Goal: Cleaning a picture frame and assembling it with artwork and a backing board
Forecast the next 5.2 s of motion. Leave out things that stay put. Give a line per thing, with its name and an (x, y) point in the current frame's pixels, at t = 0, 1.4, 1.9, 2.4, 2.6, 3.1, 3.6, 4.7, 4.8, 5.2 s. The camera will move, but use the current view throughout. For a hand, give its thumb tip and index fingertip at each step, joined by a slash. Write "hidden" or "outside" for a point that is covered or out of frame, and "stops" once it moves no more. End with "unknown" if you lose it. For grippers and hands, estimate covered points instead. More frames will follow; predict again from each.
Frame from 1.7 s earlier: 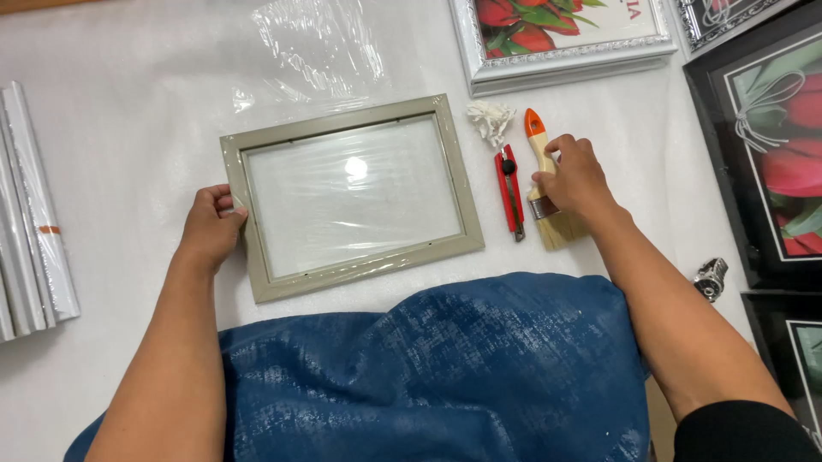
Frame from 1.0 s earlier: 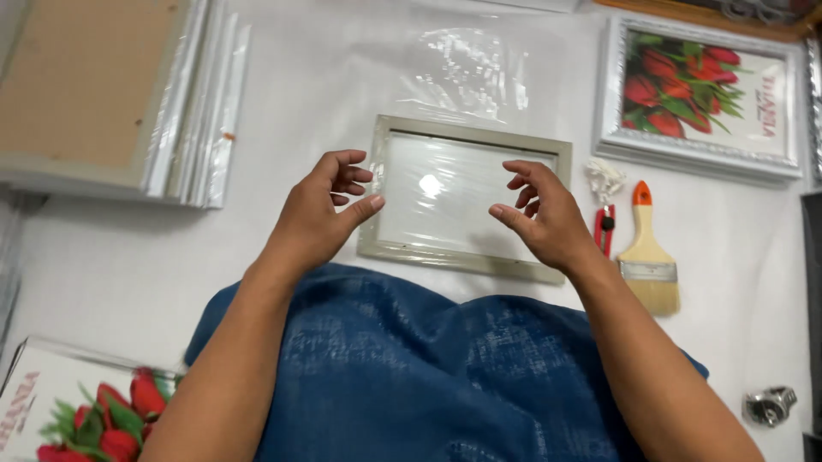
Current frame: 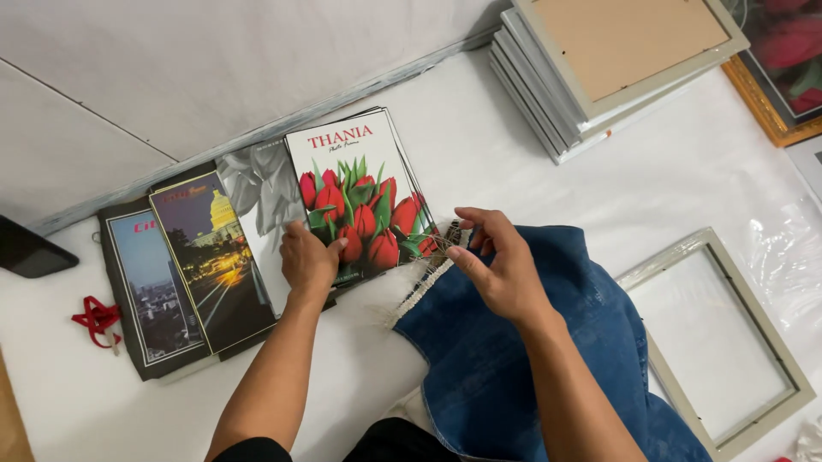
red tulip print sheet: (360, 199) (352, 206) (390, 193) (526, 224) (617, 280) outside outside outside outside outside
left hand: (341, 240)/(300, 228) (308, 245)/(303, 237) (310, 177)/(305, 163) (432, 220)/(429, 195) (479, 215)/(483, 189) outside outside outside outside outside
right hand: (448, 249)/(459, 208) (404, 215)/(402, 219) (498, 189)/(487, 182) (652, 290)/(660, 265) (763, 356)/(772, 330) outside outside outside outside outside

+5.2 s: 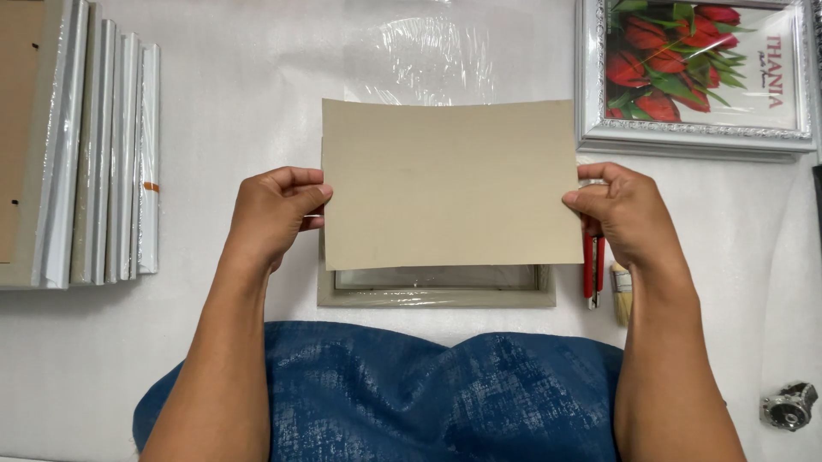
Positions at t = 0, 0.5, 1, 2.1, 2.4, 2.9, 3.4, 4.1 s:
red tulip print sheet: (451, 185) (433, 218) (433, 221) (430, 221) (431, 221) (429, 223) (432, 218) (435, 228)
left hand: (326, 191)/(326, 184) (320, 226)/(327, 216) (329, 228)/(324, 223) (333, 226)/(311, 214) (333, 226)/(310, 215) (327, 225)/(311, 181) (401, 241)/(373, 156) (402, 258)/(392, 184)
right hand: (571, 198)/(570, 178) (536, 229)/(537, 234) (533, 226)/(541, 235) (527, 231)/(551, 225) (528, 231)/(551, 224) (522, 232)/(558, 201) (455, 236)/(491, 165) (464, 266)/(481, 190)

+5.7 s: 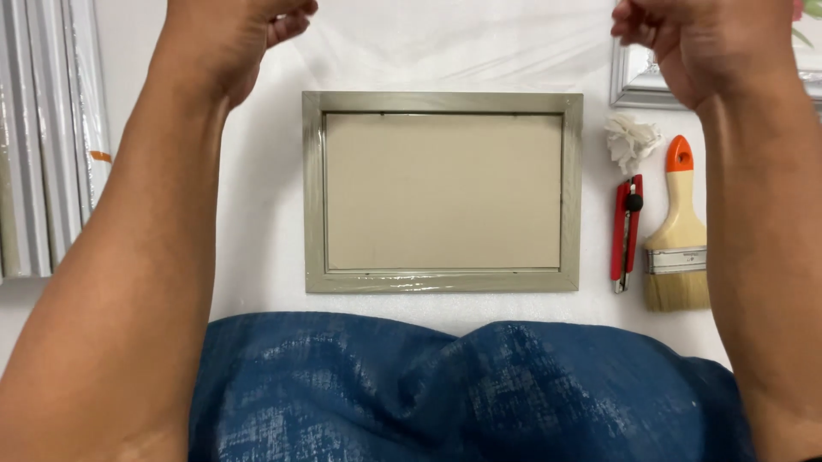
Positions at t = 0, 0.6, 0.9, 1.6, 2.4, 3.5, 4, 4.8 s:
clear plastic film: (456, 45) (452, 166) (440, 172) (440, 159) (437, 181) (432, 183) (425, 193) (433, 185)
left hand: outside (309, 238)/(316, 232) (331, 249)/(330, 246) (420, 143)/(377, 87) (393, 262)/(374, 192) (353, 245)/(327, 240) (345, 258)/(338, 244) (410, 278)/(388, 198)
right hand: outside (602, 240)/(597, 228) (544, 244)/(536, 238) (462, 144)/(508, 90) (494, 272)/(493, 215) (511, 259)/(524, 263) (494, 265)/(503, 264) (470, 279)/(472, 216)

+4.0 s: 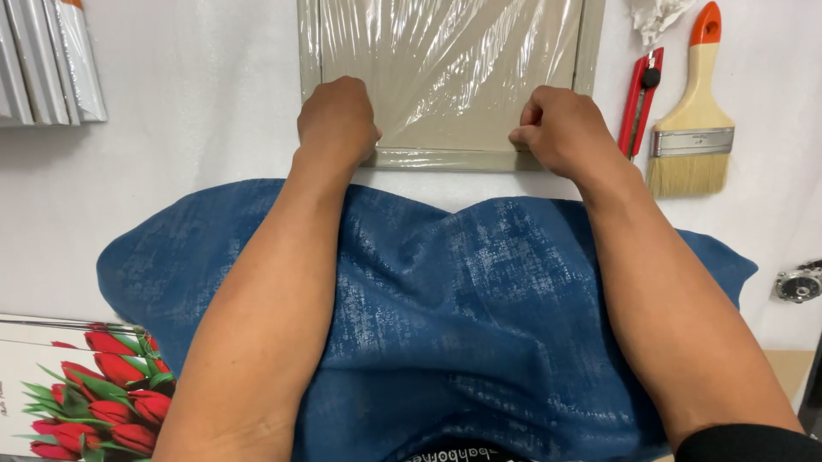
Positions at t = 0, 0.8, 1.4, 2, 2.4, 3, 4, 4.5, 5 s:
clear plastic film: (448, 67) (457, 49) (454, 61) (458, 58) (453, 58) (466, 61) (455, 55) (454, 37) (453, 49)
left hand: (366, 135)/(358, 121) (435, 141)/(413, 53) (416, 126)/(369, 58) (355, 71)/(318, 57) (340, 79)/(302, 69) (457, 6)/outside (441, 66)/outside (404, 135)/(375, 44) (402, 139)/(376, 64)
right hand: (519, 137)/(528, 135) (496, 142)/(501, 75) (532, 105)/(556, 52) (574, 85)/(620, 63) (577, 83)/(607, 79) (582, 92)/(615, 83) (494, 73)/(542, 1) (523, 138)/(543, 55) (517, 148)/(543, 72)

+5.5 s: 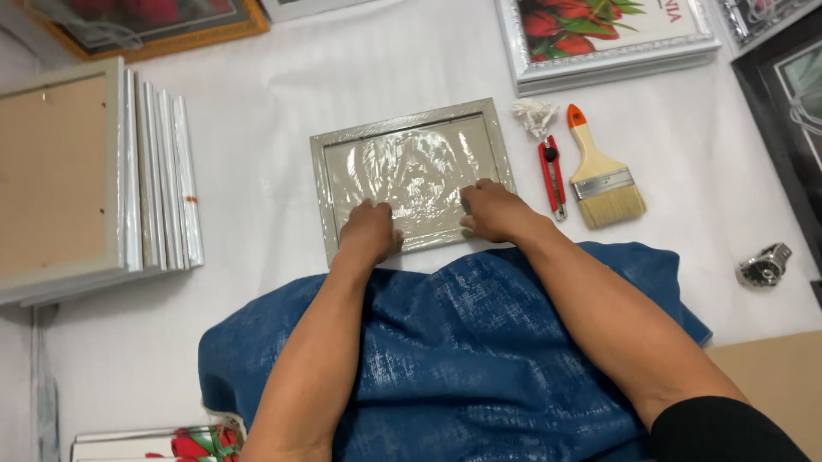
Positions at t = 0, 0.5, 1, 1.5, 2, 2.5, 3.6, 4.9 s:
brown backing board with hangers: (774, 379) (774, 379) (774, 379) (809, 458) outside (817, 375) (517, 163) (406, 125)
left hand: (399, 235)/(388, 214) (498, 218)/(491, 193) outside (762, 385)/(752, 344) outside (797, 299)/(764, 310) (400, 150)/(405, 145) (290, 122)/(313, 125)
right hand: (463, 223)/(466, 199) (552, 224)/(550, 191) (810, 391)/outside outside outside outside (644, 197)/(644, 169) (372, 128)/(377, 87)

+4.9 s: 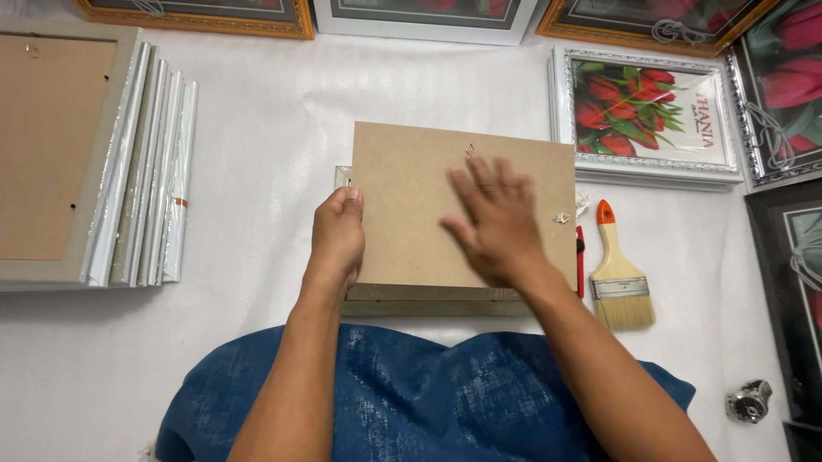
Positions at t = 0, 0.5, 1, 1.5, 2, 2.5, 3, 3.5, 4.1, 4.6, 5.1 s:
brown backing board with hangers: (462, 209) (476, 208) (500, 203) (480, 231) (468, 219) (483, 215) (487, 220) (466, 234) (448, 243) (443, 245) (444, 249)
left hand: (348, 195)/(370, 201) (358, 193)/(366, 194) (343, 189)/(358, 162) (370, 210)/(382, 200) (351, 202)/(363, 193) (358, 210)/(364, 207) (367, 210)/(370, 200) (350, 249)/(350, 236) (344, 259)/(349, 254) stops
right hand: (438, 221)/(449, 175) (554, 202)/(557, 205) (599, 209)/(604, 184) (480, 224)/(488, 181) (541, 213)/(566, 179) (571, 230)/(574, 215) (582, 224)/(574, 205) (559, 245)/(561, 214) (529, 256)/(530, 244) (523, 256)/(528, 245) (526, 258)/(532, 252)

